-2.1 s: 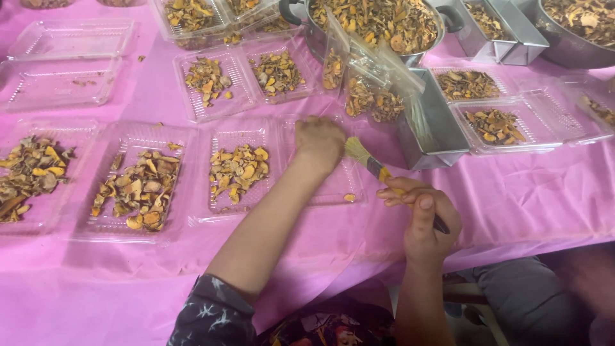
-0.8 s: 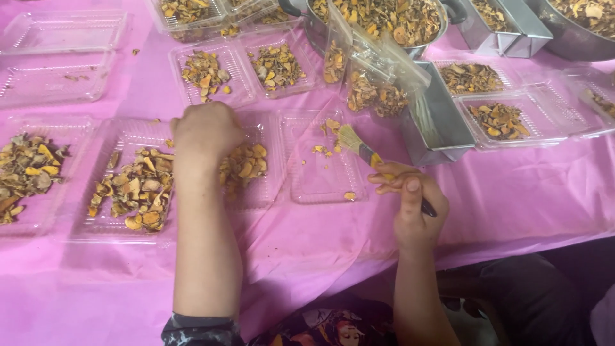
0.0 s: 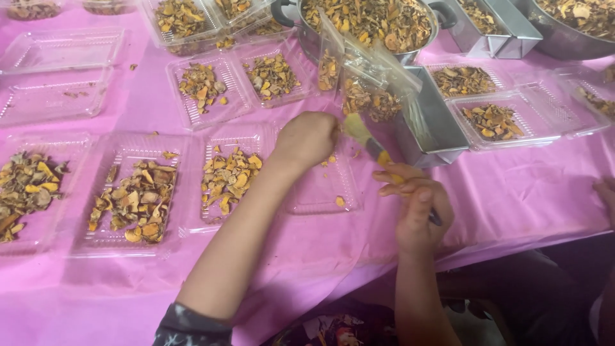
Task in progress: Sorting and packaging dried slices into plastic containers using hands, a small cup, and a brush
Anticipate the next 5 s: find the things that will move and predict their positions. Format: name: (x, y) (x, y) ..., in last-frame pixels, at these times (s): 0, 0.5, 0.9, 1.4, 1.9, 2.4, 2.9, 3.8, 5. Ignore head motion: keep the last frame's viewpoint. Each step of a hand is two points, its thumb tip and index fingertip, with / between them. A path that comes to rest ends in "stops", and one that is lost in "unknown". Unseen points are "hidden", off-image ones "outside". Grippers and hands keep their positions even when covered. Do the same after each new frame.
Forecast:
yellow-handled paintbrush: (388, 163) (368, 173) (385, 168) (380, 169) (368, 177) (385, 174) (397, 178) (380, 179) (415, 179)
left hand: (331, 136)/(334, 137) (271, 132)/(267, 131) (313, 157)/(313, 153) (326, 160)/(323, 158) (287, 140)/(285, 137) (317, 164)/(315, 163) (319, 169)/(316, 161) (313, 146)/(311, 146) (340, 133)/(339, 134)
right hand: (431, 189)/(402, 192) (406, 188)/(382, 197) (428, 188)/(401, 194) (426, 191)/(397, 196) (408, 190)/(382, 200) (427, 187)/(400, 195) (444, 192)/(416, 199) (419, 203)/(389, 209) (460, 195)/(432, 201)

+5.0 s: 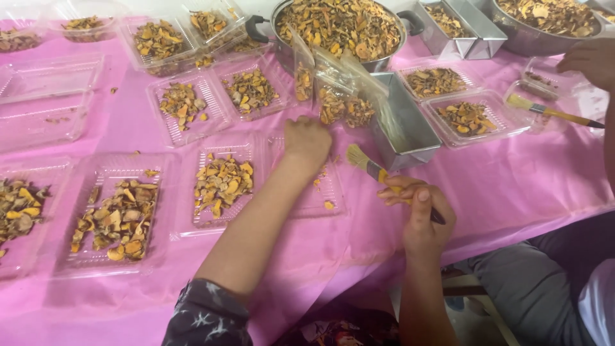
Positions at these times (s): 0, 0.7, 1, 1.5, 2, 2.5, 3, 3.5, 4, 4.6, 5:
yellow-handled paintbrush: (386, 179) (358, 178) (360, 181) (381, 182) (378, 184) (355, 180) (352, 184) (369, 182) (369, 184) (346, 188) (349, 187)
small dried yellow slice: hidden hidden hidden hidden hidden (316, 166) (316, 166) (316, 166) (304, 156) (288, 144) hidden
left hand: (319, 140)/(318, 141) (294, 150)/(298, 152) (227, 167)/(219, 165) (327, 170)/(329, 151) (325, 158)/(327, 157) (307, 145)/(311, 148) (241, 162)/(235, 154) (300, 196)/(296, 191) (311, 151)/(312, 153) (283, 150)/(282, 148) (299, 155)/(298, 153)
right hand: (428, 191)/(404, 200) (411, 201)/(382, 204) (410, 194)/(384, 199) (436, 198)/(409, 205) (428, 197)/(405, 204) (387, 193)/(367, 203) (387, 199)/(368, 207) (405, 197)/(385, 205) (403, 197)/(383, 207) (373, 198)/(357, 210) (381, 201)/(363, 209)

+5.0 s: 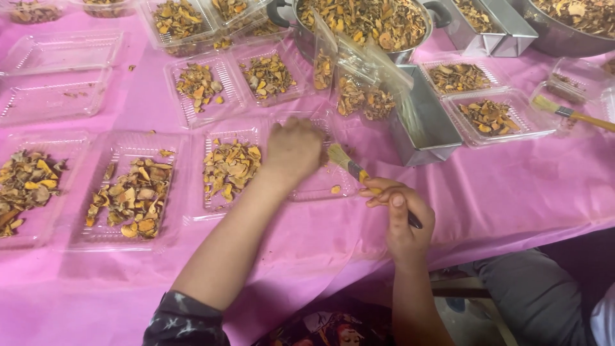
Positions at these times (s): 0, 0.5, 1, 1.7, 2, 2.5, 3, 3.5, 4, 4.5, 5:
yellow-handled paintbrush: (368, 180) (375, 180) (355, 193) (384, 179) (364, 197) (383, 186) (388, 188) (373, 186) (358, 190) (350, 192) (335, 193)
small round dried yellow slice: (335, 189) (335, 189) (335, 189) (332, 155) (330, 142) hidden hidden hidden hidden hidden hidden
left hand: (316, 145)/(315, 142) (318, 146)/(321, 147) (305, 129)/(310, 126) (332, 186)/(331, 184) (328, 145)/(334, 138) (238, 143)/(233, 143) (321, 159)/(321, 159) (326, 140)/(327, 141) (279, 129)/(277, 126) (319, 141)/(320, 142) (262, 136)/(262, 133)
right hand: (401, 195)/(381, 203) (409, 201)/(388, 204) (385, 205)/(365, 211) (421, 196)/(398, 202) (405, 200)/(381, 212) (418, 201)/(392, 209) (425, 200)/(400, 208) (417, 212)/(388, 210) (406, 200)/(383, 207) (405, 212)/(379, 212) (374, 207)/(360, 213)

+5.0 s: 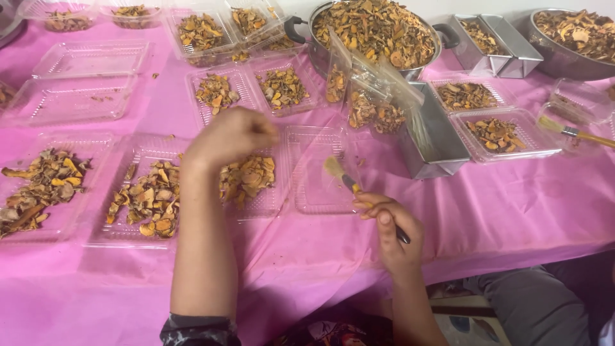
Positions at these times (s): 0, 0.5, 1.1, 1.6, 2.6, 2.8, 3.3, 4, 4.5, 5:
yellow-handled paintbrush: (359, 193) (350, 193) (370, 186) stops
small clear zip bag: hidden hidden hidden (429, 116) (302, 93) (273, 86) (272, 89) (279, 97) (326, 111) (295, 125)
left hand: (277, 143)/(277, 141) (232, 136)/(227, 129) (253, 157)/(254, 153) (256, 141)/(246, 151) (289, 105)/(337, 63) (237, 64)/(293, 63) (243, 67)/(280, 79) (291, 78)/(295, 85) (323, 161)/(337, 80) (324, 167)/(308, 92)
right hand: (384, 214)/(370, 221) (350, 215)/(349, 215) (419, 141)/(434, 120) (464, 126)/(462, 125) (329, 87)/(340, 51) (300, 140)/(313, 80) (291, 145)/(296, 110) (313, 119)/(316, 94) (348, 115)/(345, 119) (329, 125)/(325, 114)

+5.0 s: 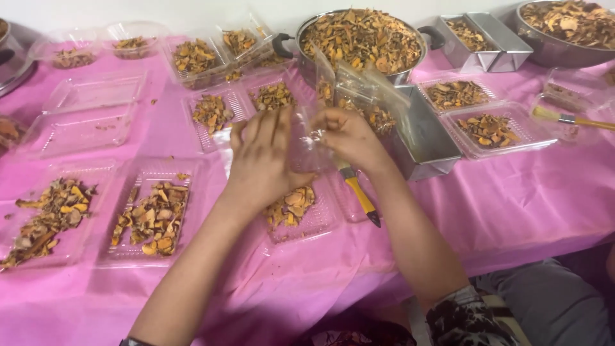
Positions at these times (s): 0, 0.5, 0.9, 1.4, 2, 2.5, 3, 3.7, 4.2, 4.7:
small clear zip bag: (279, 139) (257, 139) (266, 140) (230, 148) (236, 176) (251, 164) (255, 171) (246, 172) (234, 165) (234, 162)
handful of dried yellow slices: (291, 204) (291, 204) (291, 204) (291, 204) (285, 189) (298, 147) (288, 167) (274, 145) (239, 180) hidden
left hand: (312, 178)/(287, 108) (292, 158)/(268, 104) (298, 158)/(270, 108) (266, 155)/(239, 121) (268, 192)/(250, 158) (289, 184)/(266, 142) (289, 199)/(266, 150) (287, 176)/(268, 130) (222, 148)/(238, 123) (262, 174)/(243, 129)
right hand: (313, 137)/(308, 126) (288, 145)/(281, 137) (300, 129)/(286, 128) (292, 155)/(284, 128) (296, 189)/(279, 181) (299, 154)/(292, 133) (299, 177)/(284, 151) (294, 132)/(261, 116) (300, 157)/(282, 141) (278, 233)/(261, 187)

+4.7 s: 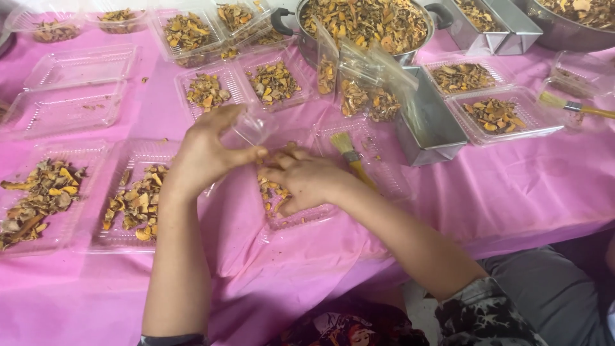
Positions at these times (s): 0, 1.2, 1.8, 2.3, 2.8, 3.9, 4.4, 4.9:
small clear zip bag: (235, 144) (247, 159) (248, 157) (247, 152) (230, 144) (253, 167) (243, 168) (245, 181)
left hand: (266, 157)/(245, 108) (281, 165)/(263, 111) (274, 171)/(274, 117) (272, 167)/(261, 103) (252, 141)/(233, 88) (282, 187)/(269, 134) (272, 161)/(258, 106) (268, 156)/(276, 139)
right hand: (281, 218)/(263, 171) (291, 112)/(262, 110) (296, 117)/(273, 102) (309, 117)/(269, 106) (313, 134)/(278, 115) (290, 143)/(277, 133) (301, 131)/(279, 112) (303, 169)/(301, 172)

